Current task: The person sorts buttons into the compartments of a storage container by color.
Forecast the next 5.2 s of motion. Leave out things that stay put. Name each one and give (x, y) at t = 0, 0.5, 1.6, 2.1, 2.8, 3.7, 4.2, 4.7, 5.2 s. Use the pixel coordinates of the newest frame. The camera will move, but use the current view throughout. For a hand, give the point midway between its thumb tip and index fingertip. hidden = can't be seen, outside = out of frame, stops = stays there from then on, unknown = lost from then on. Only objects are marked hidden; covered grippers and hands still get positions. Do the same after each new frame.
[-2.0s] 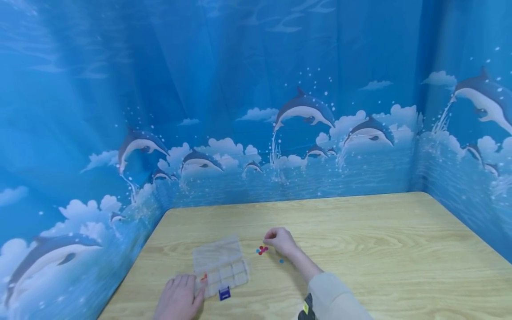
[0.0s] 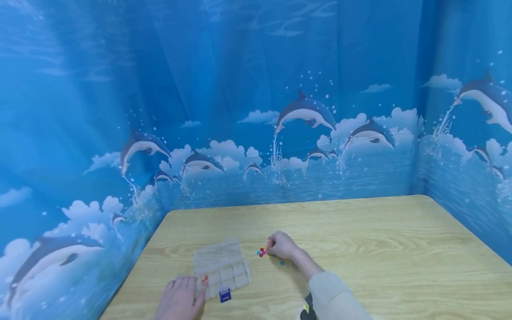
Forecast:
pink button: (267, 250) (264, 246) (238, 252) (226, 256) (216, 261) (214, 267) (219, 272) stops
right hand: (267, 253) (265, 249) (239, 253) (226, 257) (216, 262) (214, 268) (215, 265) (221, 255) (229, 250)

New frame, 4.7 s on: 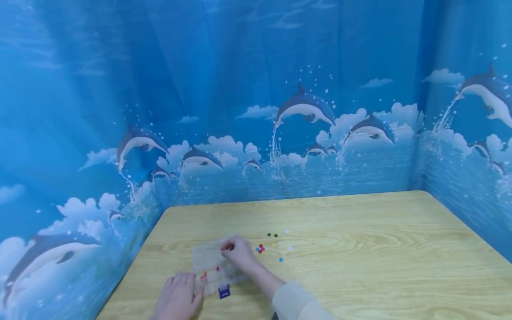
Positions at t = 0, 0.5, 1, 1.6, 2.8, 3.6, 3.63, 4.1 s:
right hand: (220, 253) (227, 247) (238, 242) (250, 239) (259, 245) stops

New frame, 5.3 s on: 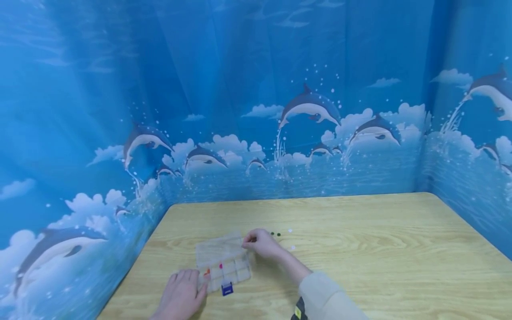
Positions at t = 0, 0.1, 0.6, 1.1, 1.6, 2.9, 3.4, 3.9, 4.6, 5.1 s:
red button: (243, 246) (242, 247) (235, 252) (230, 256) (229, 258) (231, 263) stops
right hand: (242, 246) (240, 248) (234, 252) (230, 257) (228, 258) (241, 244) (253, 240) (261, 243) (261, 253) (261, 253)

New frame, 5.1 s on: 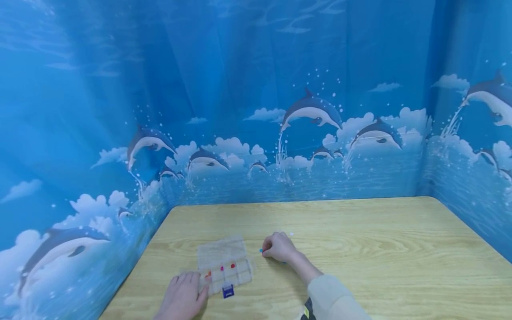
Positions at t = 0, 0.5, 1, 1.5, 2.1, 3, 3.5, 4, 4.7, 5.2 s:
red button: (264, 253) (264, 253) (263, 250) (262, 246) (263, 243) (252, 244) (243, 248) (236, 254) (231, 259) (231, 262)
right hand: (262, 255) (263, 256) (262, 252) (262, 248) (263, 245) (252, 245) (244, 249) (237, 255) (231, 260) (230, 261)

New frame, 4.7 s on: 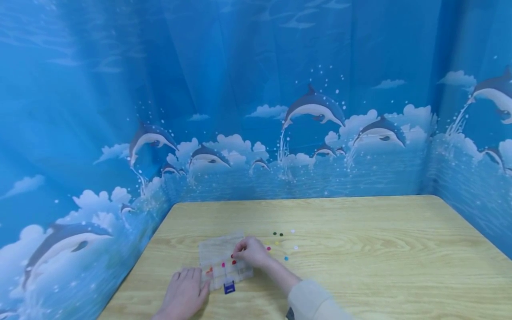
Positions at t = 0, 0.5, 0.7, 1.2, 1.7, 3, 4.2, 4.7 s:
right hand: (233, 257) (231, 258) (232, 256) (240, 248) (249, 244) (266, 247) (267, 250) (268, 252)

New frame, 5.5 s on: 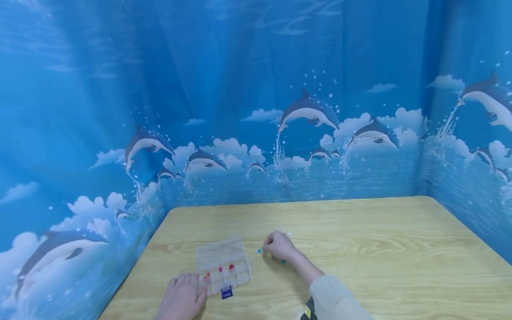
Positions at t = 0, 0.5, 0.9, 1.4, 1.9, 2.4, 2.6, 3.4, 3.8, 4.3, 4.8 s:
pink button: (263, 250) (256, 246) (248, 248) (242, 250) (237, 252) (232, 255) (230, 257) (219, 263) (216, 263) (216, 265) (218, 272)
right hand: (263, 250) (256, 248) (248, 249) (243, 251) (238, 253) (232, 256) (230, 258) (219, 264) (217, 265) (216, 266) (218, 262)

